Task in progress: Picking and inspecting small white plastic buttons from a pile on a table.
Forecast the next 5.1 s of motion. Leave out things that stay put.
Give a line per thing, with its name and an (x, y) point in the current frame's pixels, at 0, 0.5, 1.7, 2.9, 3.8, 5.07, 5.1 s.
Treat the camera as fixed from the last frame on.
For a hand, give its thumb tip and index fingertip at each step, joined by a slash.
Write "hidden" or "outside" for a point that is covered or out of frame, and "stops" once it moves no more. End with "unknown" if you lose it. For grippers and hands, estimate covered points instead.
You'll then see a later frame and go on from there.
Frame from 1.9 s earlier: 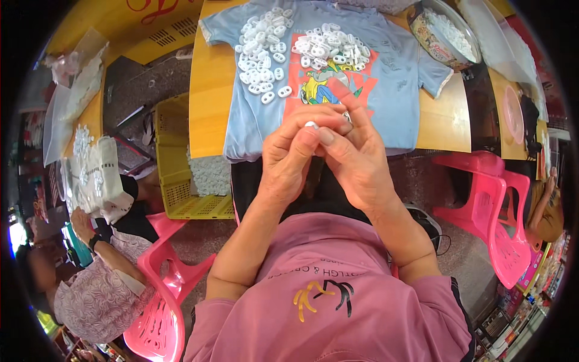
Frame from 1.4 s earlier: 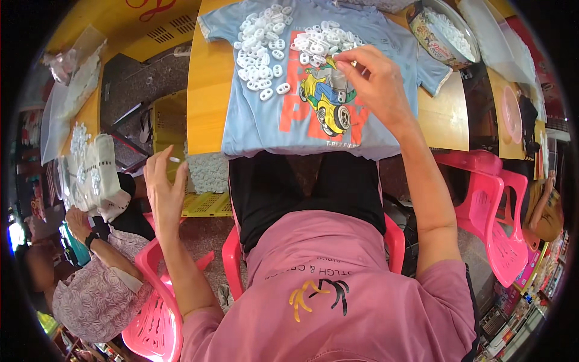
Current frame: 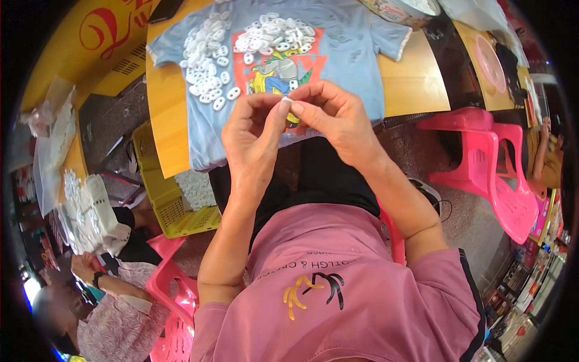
small white two-hole button insert: (287, 101) (318, 101) (312, 89) (306, 77) stops
left hand: (285, 105)/(280, 101) (319, 107)/(317, 103) (310, 94)/(308, 93) (303, 78)/(306, 83) (299, 80)/(302, 81) stops
right hand: (298, 104)/(292, 99) (328, 103)/(323, 96) (343, 41)/(345, 35) (318, 72)/(310, 69) (325, 68)/(314, 69) stops

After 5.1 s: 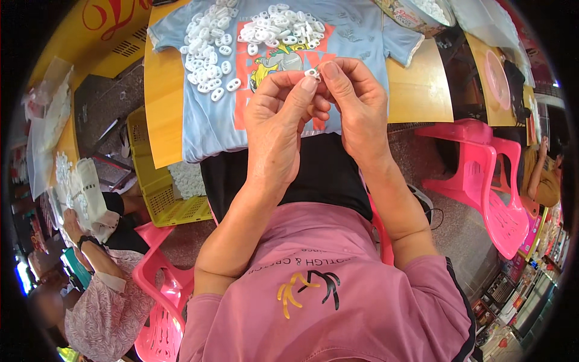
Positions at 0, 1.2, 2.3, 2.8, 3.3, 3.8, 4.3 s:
small white two-hole button insert: (312, 74) (306, 82) (301, 114) (296, 103) (298, 96) (295, 97) (240, 92)
left hand: (309, 77)/(309, 76) (305, 85)/(304, 88) (298, 114)/(298, 115) (291, 105)/(292, 107) (298, 101)/(296, 101) (293, 101)/(293, 102) (240, 96)/(243, 94)
right hand: (333, 68)/(323, 68) (321, 85)/(323, 81) (314, 116)/(315, 109) (312, 109)/(313, 103) (310, 101)/(310, 99) (305, 99)/(307, 98) (321, 98)/(319, 88)

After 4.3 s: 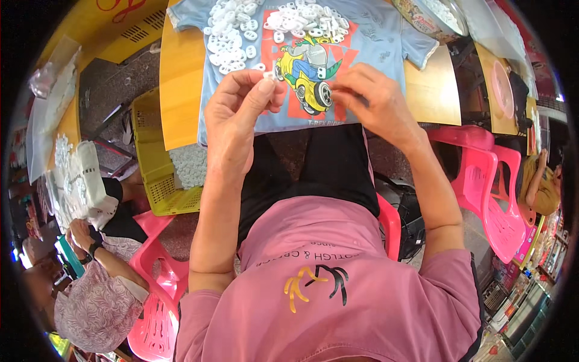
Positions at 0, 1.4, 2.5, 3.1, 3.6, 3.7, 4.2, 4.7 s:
small white two-hole button insert: (269, 76) (272, 110) (269, 80) (304, 67) (305, 67) (306, 67) (304, 69) hidden
white oval button shell: (279, 36) (279, 36) (307, 60) (327, 61) (321, 62) (318, 63) (309, 64) (305, 87)
left hand: (269, 80)/(271, 79) (269, 112)/(269, 108) (265, 85)/(267, 84) (303, 70)/(301, 69) (305, 70)/(303, 71) (306, 71)/(304, 71) (305, 72)/(305, 71) (299, 87)/(321, 66)
right hand: (343, 92)/(342, 82) (375, 63)/(374, 55) (318, 56)/(304, 48) (342, 63)/(330, 50) (334, 68)/(326, 54) (332, 69)/(325, 55) (323, 71)/(316, 58) (324, 85)/(315, 42)

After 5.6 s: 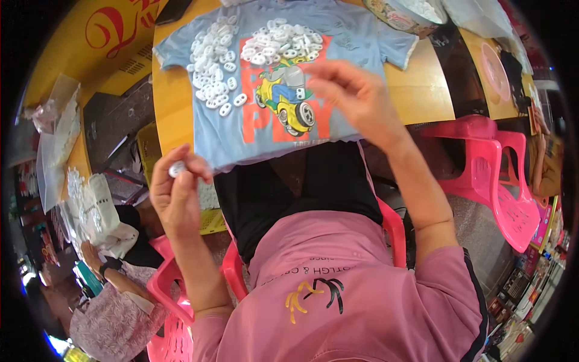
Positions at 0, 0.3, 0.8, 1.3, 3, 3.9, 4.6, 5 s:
white oval button shell: (177, 168) (164, 185) hidden hidden hidden hidden hidden hidden
small white two-hole button insert: (300, 93) (300, 93) (303, 89) (306, 84) (305, 87) (310, 90) (308, 88) (316, 90)
left hand: (184, 174)/(185, 147) (165, 192)/(153, 178) (177, 187)/(173, 180) (304, 101)/(301, 91) (299, 89)/(302, 90) (306, 91)/(307, 91) (307, 90)/(308, 93) (314, 90)/(313, 93)
right hand: (314, 90)/(304, 76) (337, 77)/(337, 71) (307, 93)/(301, 85) (321, 79)/(309, 75) (342, 55)/(337, 52) (319, 78)/(315, 80) (318, 83)/(318, 82) (330, 86)/(330, 76)

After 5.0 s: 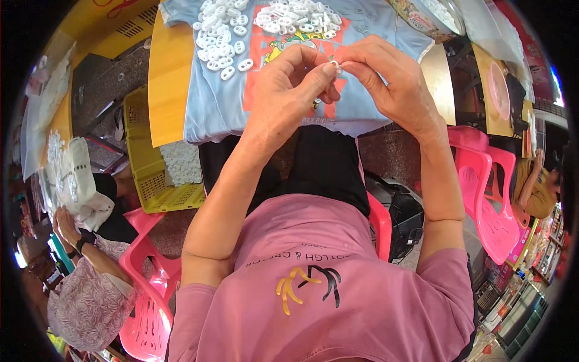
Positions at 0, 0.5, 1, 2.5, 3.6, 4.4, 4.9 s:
small white two-hole button insert: (335, 66) (336, 71) (328, 76) (313, 70) (292, 59) (298, 62) (299, 63)
left hand: (333, 65)/(330, 70) (333, 70)/(327, 72) (328, 77)/(325, 81) (308, 73)/(307, 75) (288, 59)/(291, 65) (296, 63)/(297, 68) (298, 64)/(298, 67)
right hand: (350, 65)/(352, 55) (347, 73)/(352, 69) (337, 79)/(341, 74) (326, 65)/(326, 67) (325, 47)/(312, 50) (325, 50)/(318, 55) (321, 55)/(315, 57)

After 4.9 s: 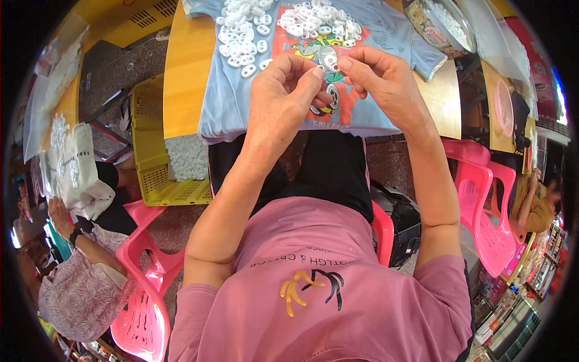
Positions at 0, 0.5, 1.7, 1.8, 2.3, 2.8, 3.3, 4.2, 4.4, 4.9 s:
white oval button shell: (331, 62) (326, 64) (305, 83) (304, 84) hidden hidden hidden hidden hidden hidden
left hand: (320, 69)/(318, 72) (317, 68)/(317, 72) (306, 89)/(334, 76) (303, 87)/(333, 78) (294, 83)/(324, 85) (190, 103)/(206, 77) (136, 159)/(136, 149) (310, 50)/(307, 44) (316, 43)/(306, 42) (321, 49)/(318, 44)
right hand: (343, 63)/(335, 64) (337, 68)/(329, 59) (324, 84)/(318, 47) (322, 87)/(319, 46) (314, 86)/(313, 47) (319, 75)/(307, 62) (315, 31)/(316, 22) (330, 41)/(333, 31) (337, 46)/(339, 37) (338, 52)/(336, 47)

